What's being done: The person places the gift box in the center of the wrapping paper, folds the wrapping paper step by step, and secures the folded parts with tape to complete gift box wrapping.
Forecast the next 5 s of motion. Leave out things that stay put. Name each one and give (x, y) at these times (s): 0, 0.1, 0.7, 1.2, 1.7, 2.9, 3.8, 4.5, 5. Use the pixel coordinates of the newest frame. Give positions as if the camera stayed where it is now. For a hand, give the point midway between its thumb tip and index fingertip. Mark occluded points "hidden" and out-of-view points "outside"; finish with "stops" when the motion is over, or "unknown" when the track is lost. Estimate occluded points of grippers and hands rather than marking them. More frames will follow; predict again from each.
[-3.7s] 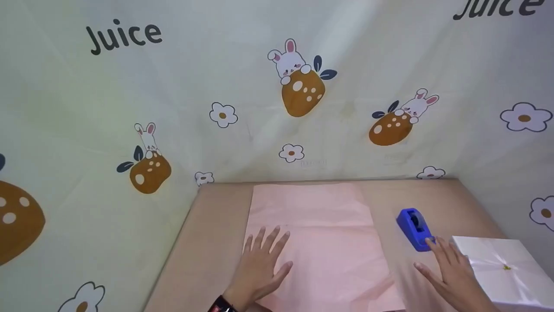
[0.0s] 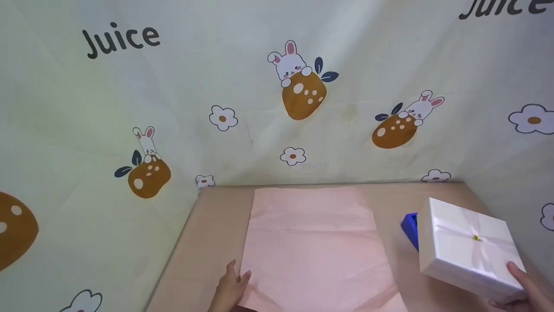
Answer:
white gift box with ribbon: hidden (464, 245) (421, 243) (384, 247) (344, 260) (319, 257) (320, 257) (321, 257) (342, 261)
pink wrapping paper: (317, 248) (317, 248) (318, 249) (318, 251) (320, 253) (320, 254) (320, 254) (323, 254) (342, 255)
left hand: (239, 268) (241, 270) (261, 284) (276, 293) (272, 293) (267, 291) (273, 276) (296, 269) (316, 271)

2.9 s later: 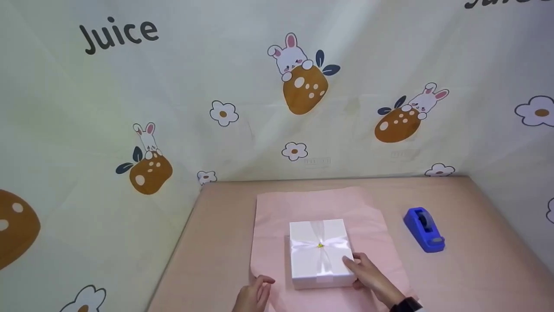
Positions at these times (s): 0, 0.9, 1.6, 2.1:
white gift box with ribbon: (321, 252) (321, 253) (322, 252) (344, 256)
pink wrapping paper: (322, 250) (322, 249) (325, 249) (344, 251)
left hand: (269, 285) (275, 271) (298, 264) (318, 266)

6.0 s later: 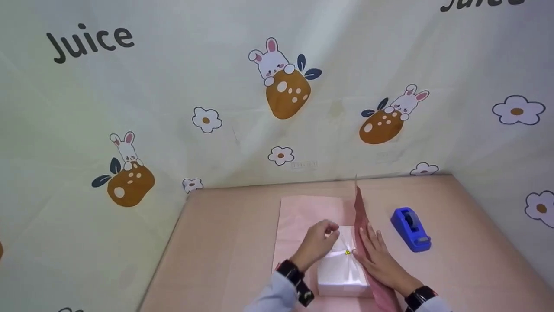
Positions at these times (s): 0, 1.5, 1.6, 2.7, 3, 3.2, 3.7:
left hand: (338, 236) (341, 197) (338, 192) (319, 252) stops
right hand: (355, 242) (349, 263) (353, 261) (365, 256) (362, 255) (361, 255) (355, 256)

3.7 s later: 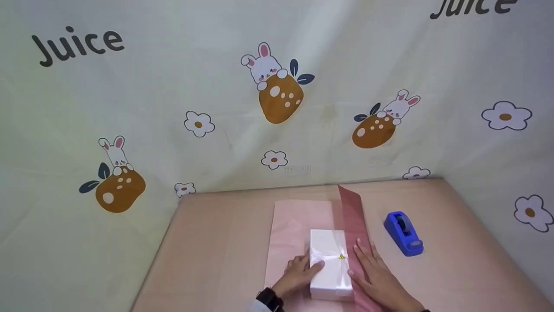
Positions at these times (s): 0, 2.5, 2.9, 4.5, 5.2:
white gift box with ribbon: (339, 263) (325, 264) stops
pink wrapping paper: (328, 257) (326, 255) (327, 255) (317, 256) (319, 257)
left hand: (312, 257) (293, 227) (303, 259) unknown
right hand: (348, 261) (333, 263) stops

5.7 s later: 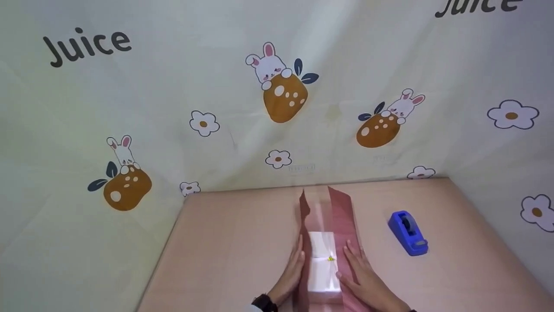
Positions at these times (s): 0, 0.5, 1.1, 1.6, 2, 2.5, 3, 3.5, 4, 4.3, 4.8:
left hand: (302, 246) (320, 255) (339, 267) (341, 272) stops
right hand: (338, 262) (337, 262) (337, 263) (408, 244) (414, 244) (414, 246) (420, 243) (421, 244) (433, 250) (430, 252) (426, 256)

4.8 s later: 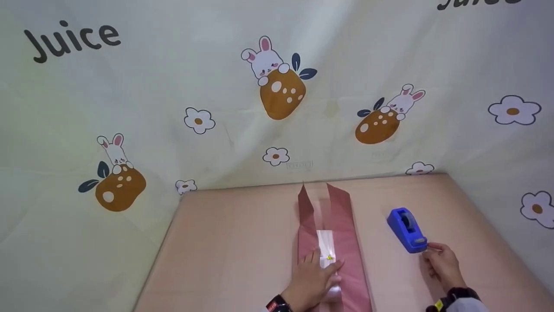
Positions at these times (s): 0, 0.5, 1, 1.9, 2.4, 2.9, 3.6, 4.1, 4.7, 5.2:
strip of clear tape: (427, 249) (426, 250) (424, 251) (409, 251) (330, 246) (322, 252) (327, 254) (330, 253) (334, 249) (330, 257)
right hand: (425, 253) (422, 256) (422, 256) (403, 249) (328, 243) (322, 247) (328, 248) (331, 251) (335, 245) (335, 253)

